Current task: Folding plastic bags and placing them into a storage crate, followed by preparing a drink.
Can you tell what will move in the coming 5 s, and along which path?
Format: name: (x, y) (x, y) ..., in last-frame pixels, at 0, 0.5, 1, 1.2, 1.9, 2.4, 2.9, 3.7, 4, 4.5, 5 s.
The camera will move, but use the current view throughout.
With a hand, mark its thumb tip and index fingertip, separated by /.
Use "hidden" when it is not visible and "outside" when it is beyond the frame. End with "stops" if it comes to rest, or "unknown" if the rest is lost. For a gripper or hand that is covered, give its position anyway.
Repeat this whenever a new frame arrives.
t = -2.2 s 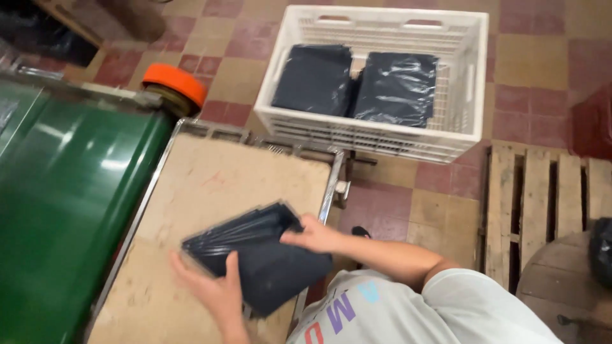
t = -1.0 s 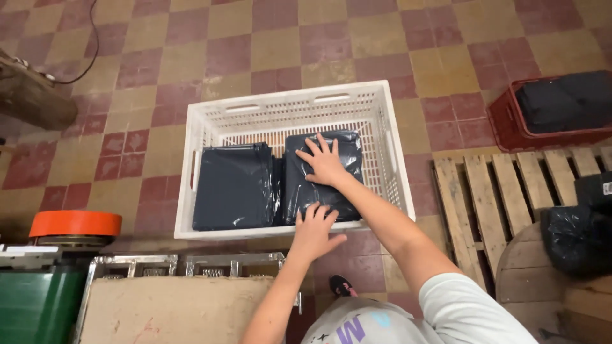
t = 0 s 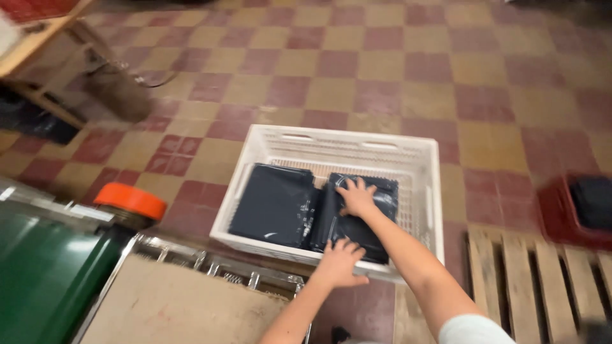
left hand: (366, 283)/(363, 251) outside outside outside outside unknown
right hand: (341, 215)/(337, 190) (283, 279)/(281, 269) outside outside outside unknown

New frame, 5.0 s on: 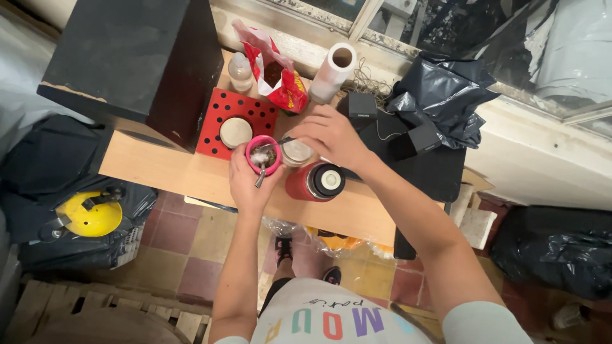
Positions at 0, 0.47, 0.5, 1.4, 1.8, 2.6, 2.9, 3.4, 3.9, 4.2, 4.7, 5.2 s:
pink mate cup with metal straw: (263, 156) (254, 165) (254, 166) (265, 161) (266, 158) (253, 166) (254, 185) (296, 198) (346, 205) (353, 206) stops
red thermos with black top: (314, 182) (314, 182) (314, 182) (314, 182) (314, 182) (314, 182) (312, 185) (369, 209) (414, 234) (424, 240) stops
small spoon with dark handle: (285, 141) (297, 139) (297, 139) (317, 132) (287, 139) (305, 146) stops
left hand: (285, 169)/(247, 144) (276, 175)/(236, 151) (276, 176)/(236, 151) (286, 170)/(248, 146) (288, 170)/(250, 145) (279, 175)/(240, 149) (279, 194)/(238, 167) (321, 211)/(282, 181) (365, 226)/(337, 191) (365, 225)/(340, 193) (358, 226)/(338, 194) (358, 225)/(337, 190)
right hand: (300, 134)/(291, 132) (301, 132)/(305, 132) (299, 133)/(303, 133) (335, 114)/(330, 113) (303, 125)/(298, 128) (344, 147)/(330, 139) (304, 212)/(317, 166) (356, 239)/(379, 186) (415, 276)/(416, 201) (422, 284)/(423, 206) (419, 285)/(420, 207) (417, 282)/(420, 205)

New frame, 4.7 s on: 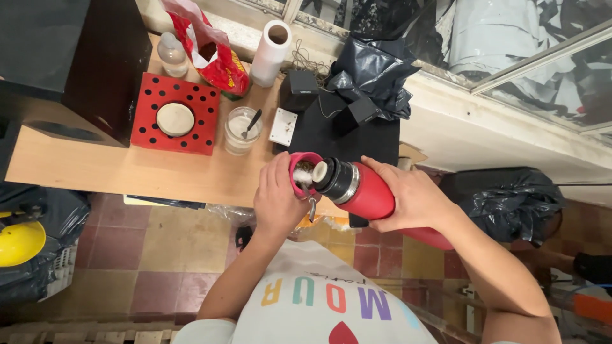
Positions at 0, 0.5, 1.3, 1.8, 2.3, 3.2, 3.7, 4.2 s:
pink mate cup with metal straw: (305, 174) (302, 172) (302, 169) (302, 167) (300, 165) (262, 184) (375, 249) (473, 306)
red thermos with black top: (373, 195) (371, 194) (373, 188) (372, 186) (366, 185) (315, 168) (328, 172) hidden
left hand: (311, 189)/(288, 158) (310, 188)/(286, 155) (310, 184)/(286, 153) (311, 183)/(286, 150) (311, 181)/(283, 148) (286, 203)/(260, 159) unknown
right hand: (370, 228)/(363, 160) (368, 226)/(363, 158) (368, 221)/(363, 153) (367, 220)/(362, 153) (362, 219)/(360, 151) (301, 184)/(319, 150) (328, 202)/(352, 160) outside/(532, 325)

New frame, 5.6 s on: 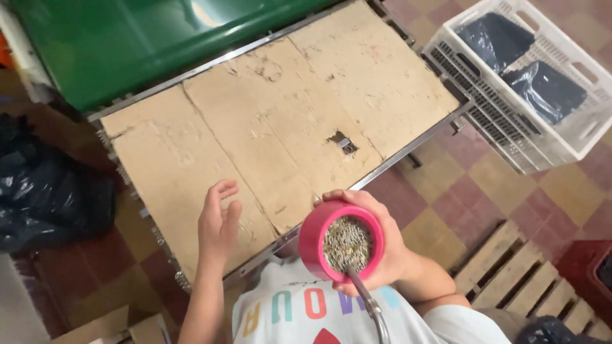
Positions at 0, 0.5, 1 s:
pink mate cup with metal straw: (342, 243) (443, 153) (480, 92)
left hand: (236, 199)/(233, 183) (265, 160)/(253, 159) (278, 158)/(260, 154)
right hand: (340, 291)/(346, 195) (463, 185)/(429, 111) (500, 121)/(466, 58)

